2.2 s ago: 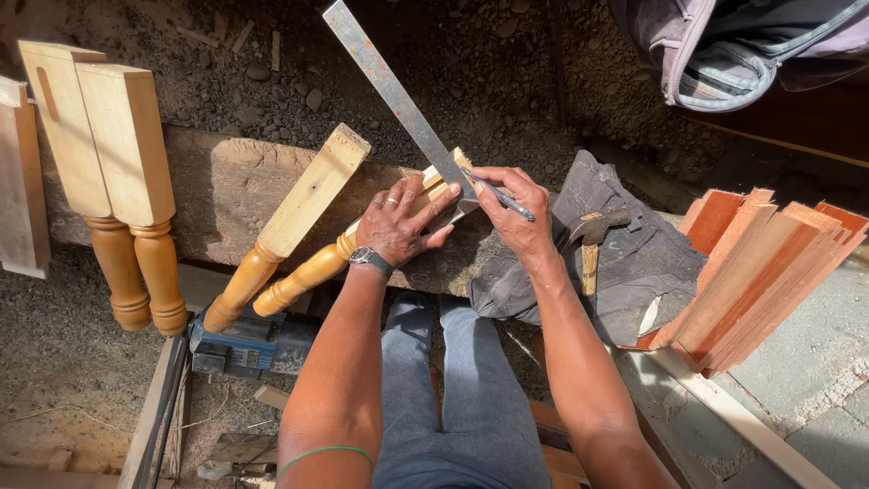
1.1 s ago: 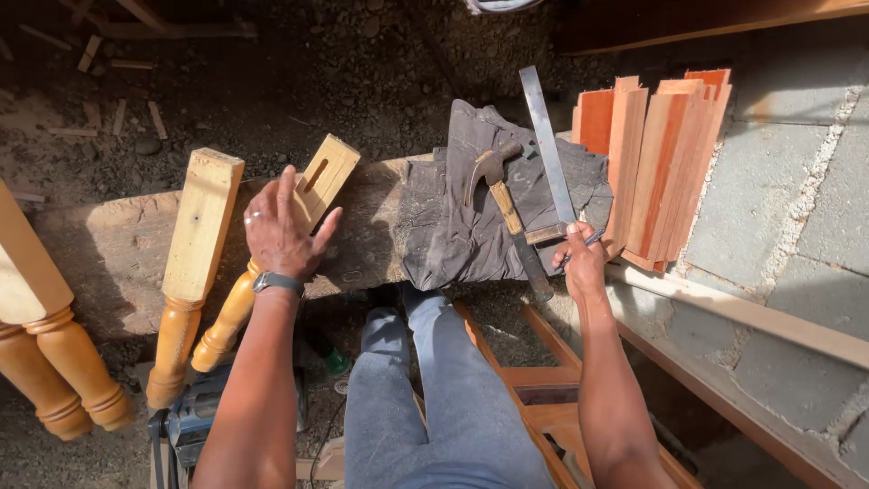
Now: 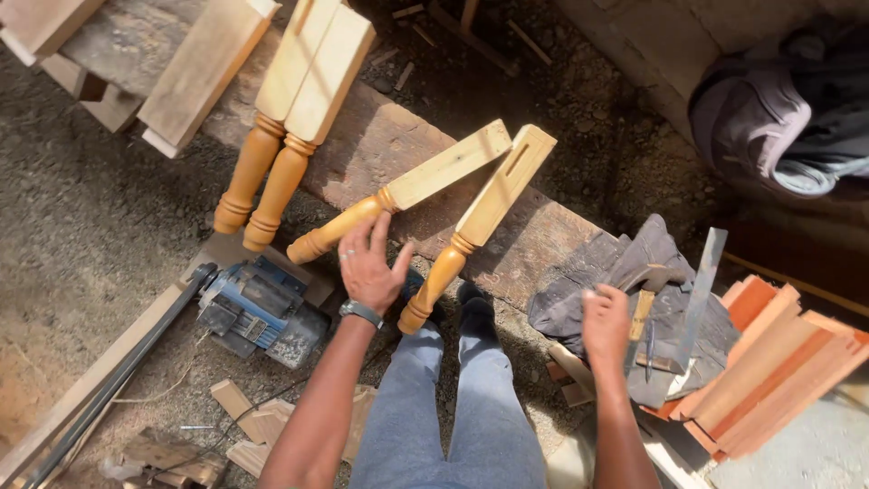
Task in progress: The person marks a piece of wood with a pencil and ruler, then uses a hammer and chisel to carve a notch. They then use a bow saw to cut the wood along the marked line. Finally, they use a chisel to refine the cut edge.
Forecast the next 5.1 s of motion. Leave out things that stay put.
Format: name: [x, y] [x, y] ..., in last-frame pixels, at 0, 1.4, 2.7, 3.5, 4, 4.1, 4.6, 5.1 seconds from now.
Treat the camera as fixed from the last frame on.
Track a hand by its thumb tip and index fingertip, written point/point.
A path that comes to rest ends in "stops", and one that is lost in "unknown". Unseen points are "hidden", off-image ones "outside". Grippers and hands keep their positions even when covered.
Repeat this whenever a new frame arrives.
turned wooden table leg: [472, 231] [577, 284] [430, 152] stops
turned wooden table leg: [401, 194] [552, 276] [369, 115] stops
turned wooden table leg: [273, 109] [273, 109] [273, 109] [273, 109] [273, 109] [273, 109] [273, 109] [263, 158]
turned wooden table leg: [307, 129] [307, 129] [307, 129] [306, 135] [287, 145] [224, 82] [188, 56] [188, 56]
flat wooden board with tenons: [206, 71] [206, 71] [290, 104] [437, 216] [486, 219] [486, 219] [468, 233] [423, 126]
left hand: [410, 244]/[386, 213] [367, 243]/[360, 219] [266, 199]/[244, 144] [281, 183]/[263, 160] [260, 207]/[221, 174] [198, 151]/[163, 114] [254, 105]/[194, 47] [298, 162]/[274, 112]
right hand: [586, 298]/[600, 288] [562, 303]/[592, 291] [256, 127]/[297, 132] [459, 231]/[460, 233] [514, 234]/[514, 231] [516, 234]/[511, 231] [499, 255]/[491, 254] [441, 154]/[437, 147]

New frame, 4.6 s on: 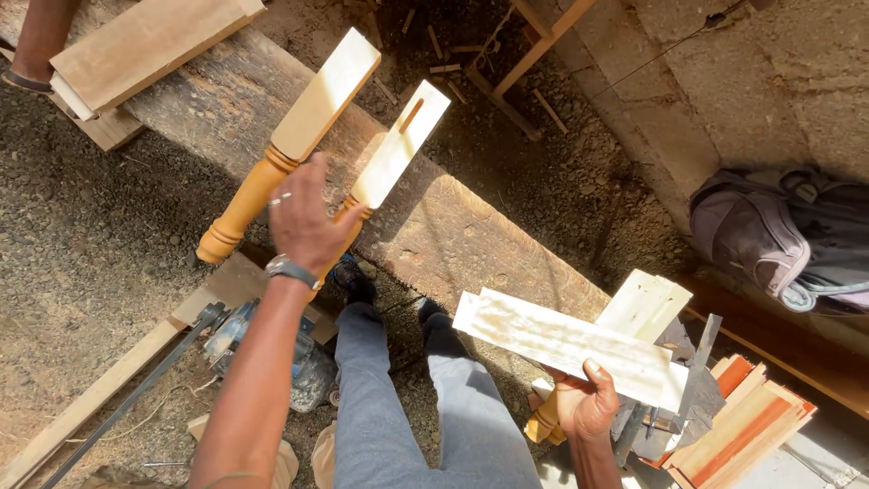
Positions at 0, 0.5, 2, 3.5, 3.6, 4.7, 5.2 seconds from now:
turned wooden table leg: [369, 193] [357, 248] [343, 246] [352, 242] stops
flat wooden board with tenons: [570, 349] [559, 274] [509, 214] [449, 186] [437, 190] [428, 214] [422, 204]
claw hammer: [633, 428] [633, 428] hidden [722, 423] [736, 430] [559, 278] [559, 288]
left hand: [365, 205]/[320, 151] [386, 250]/[374, 205] [398, 225]/[377, 174] [460, 196]/[442, 168] [457, 194]/[437, 165] [448, 206]/[428, 190] [432, 194]/[411, 170]
right hand: [589, 365]/[584, 364] [568, 291]/[569, 288] [541, 256]/[522, 248] [662, 419]/[671, 417] [666, 417]/[675, 413] [583, 260]/[565, 241] [579, 267]/[568, 248]

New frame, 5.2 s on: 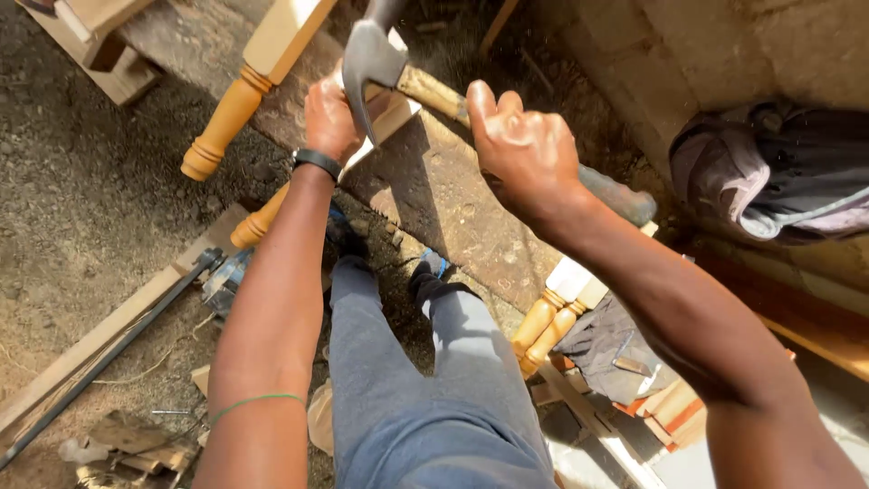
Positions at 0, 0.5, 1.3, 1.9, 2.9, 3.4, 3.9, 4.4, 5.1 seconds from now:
turned wooden table leg: [333, 166] [333, 166] [333, 166] [333, 166] [333, 166] [350, 185] [355, 192] [357, 193] [395, 153]
flat wooden board with tenons: [373, 95] [368, 88] [367, 102] [370, 100] [367, 101] [461, 201] [463, 202] [469, 185] [323, 40]
claw hammer: [458, 109] [457, 100] [448, 107] [458, 104] [461, 116] [620, 334] [617, 366] [609, 323] [609, 332]
left hand: [384, 90]/[367, 70] [389, 92]/[379, 75] [390, 96]/[383, 90] [394, 96]/[380, 82] [389, 93]/[380, 93] [474, 235]/[510, 217] [482, 229]/[509, 219] [489, 209]/[517, 192] [348, 46]/[311, 26]
right hand: [502, 128]/[490, 107] [498, 134]/[490, 111] [496, 139]/[489, 118] [504, 137]/[496, 95] [499, 137]/[495, 110] [606, 332]/[610, 348] [608, 362]/[612, 379] [606, 312]/[623, 312] [599, 338]/[620, 341]

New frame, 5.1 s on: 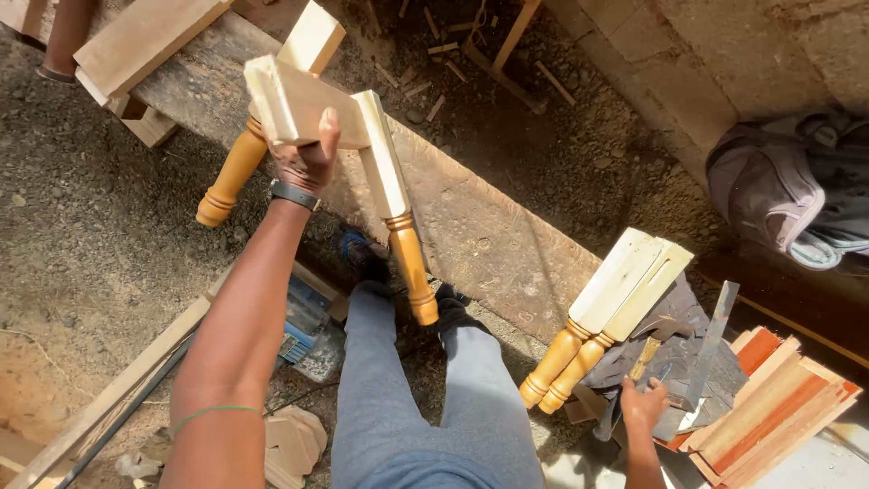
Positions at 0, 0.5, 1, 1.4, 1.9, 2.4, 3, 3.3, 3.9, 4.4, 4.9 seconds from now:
turned wooden table leg: [394, 206] [390, 220] [351, 219] [343, 210] [343, 210] [343, 210] [343, 210] [343, 210] [343, 210] [334, 214] [445, 270]
flat wooden board with tenons: [310, 109] [284, 148] [262, 146] [261, 156] [256, 158] [249, 158] [238, 166] [257, 182] [114, 205] [271, 320] [300, 248]
claw hammer: [638, 369] [667, 384] [513, 313] [389, 238] [391, 228] [387, 220] [393, 230] [391, 244] [491, 257] [415, 239] [527, 323]
left hand: [335, 112]/[297, 96] [284, 196]/[265, 103] [206, 92]/[286, 126] [216, 94]/[286, 139] [211, 101]/[277, 145] [213, 115]/[276, 146] [196, 115]/[275, 132] [215, 131]/[268, 148] outside/[63, 227] [176, 357]/[228, 357] [230, 264]/[251, 290]
right hand: [627, 376]/[651, 379] [655, 390]/[653, 404] [505, 322]/[503, 319] [385, 251]/[403, 257] [390, 247]/[407, 249] [383, 239]/[402, 240] [382, 243]/[389, 239] [386, 250]/[398, 245] [482, 276]/[499, 271] [411, 261]/[433, 245] [506, 345]/[531, 345]

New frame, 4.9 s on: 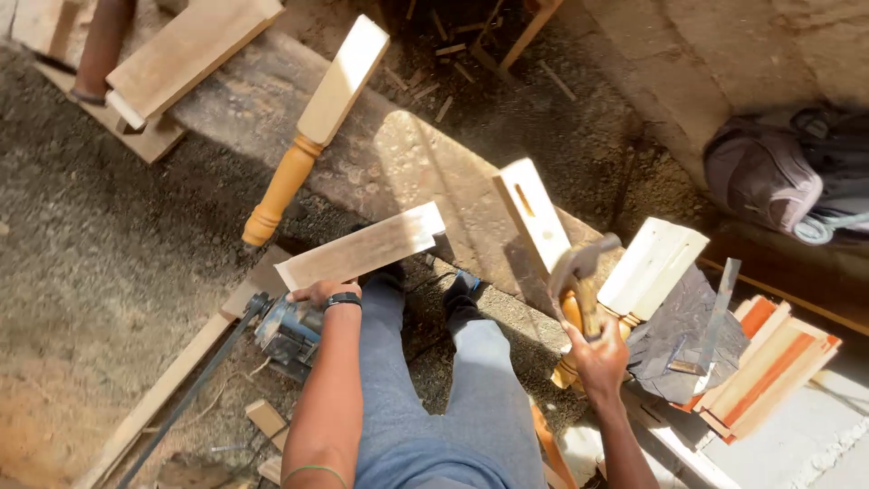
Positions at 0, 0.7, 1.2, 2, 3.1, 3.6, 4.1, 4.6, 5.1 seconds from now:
turned wooden table leg: [557, 265] [723, 339] [734, 338] [707, 340] hidden hidden hidden [672, 321] [672, 321]
flat wooden board with tenons: [361, 251] [425, 206] [473, 195] [454, 199] [396, 189] [404, 258] [404, 258] [416, 195] [405, 172]
claw hammer: [587, 306] [679, 371] [672, 349] [641, 327] stops
wooden bow saw: [540, 19] [540, 19] [540, 19] [540, 19] [540, 19] [540, 19] [610, 102] [635, 132] [595, 95]
left hand: [296, 271]/[309, 295] [338, 247]/[350, 237] [382, 237]/[356, 233] [418, 215]/[410, 194] [471, 178]/[470, 126] [385, 256]/[360, 235] [451, 184]/[436, 152] [452, 159]/[449, 130] [442, 160]/[427, 113]
right hand: [565, 328]/[587, 326] [657, 363]/[667, 376] [659, 343]/[653, 349] [689, 331]/[713, 341] unknown

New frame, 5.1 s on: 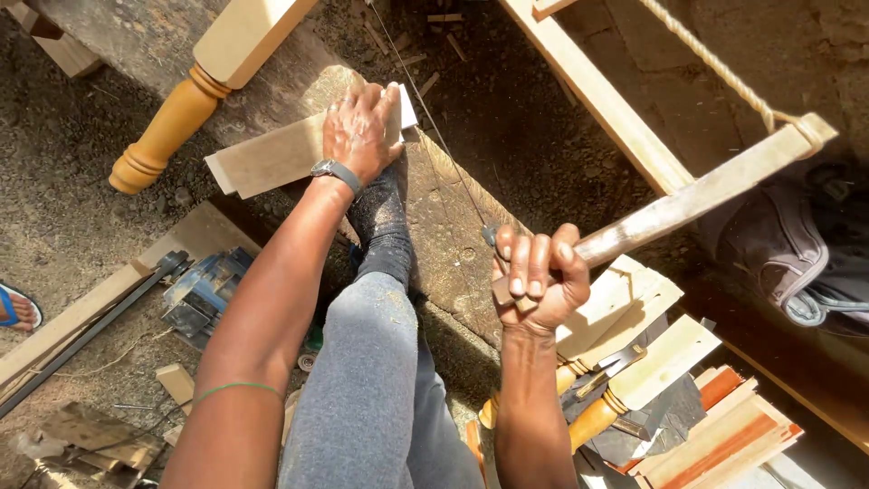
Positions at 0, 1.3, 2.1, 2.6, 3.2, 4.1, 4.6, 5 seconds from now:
flat wooden board with tenons: [311, 144] [319, 117] [320, 110] [326, 102] [336, 107] [340, 95] [338, 88] [339, 83]
wooden bow saw: [591, 88] [568, 63] [586, 106] [571, 74] [546, 42] [556, 33] [547, 7] [586, 102]
right hand: [556, 245]/[554, 267] [516, 258]/[525, 270] [590, 362]/[589, 383] [549, 327]/[553, 353] [497, 195]/[507, 225] [509, 208]/[513, 244] [488, 156]/[491, 199] [570, 347]/[572, 374]

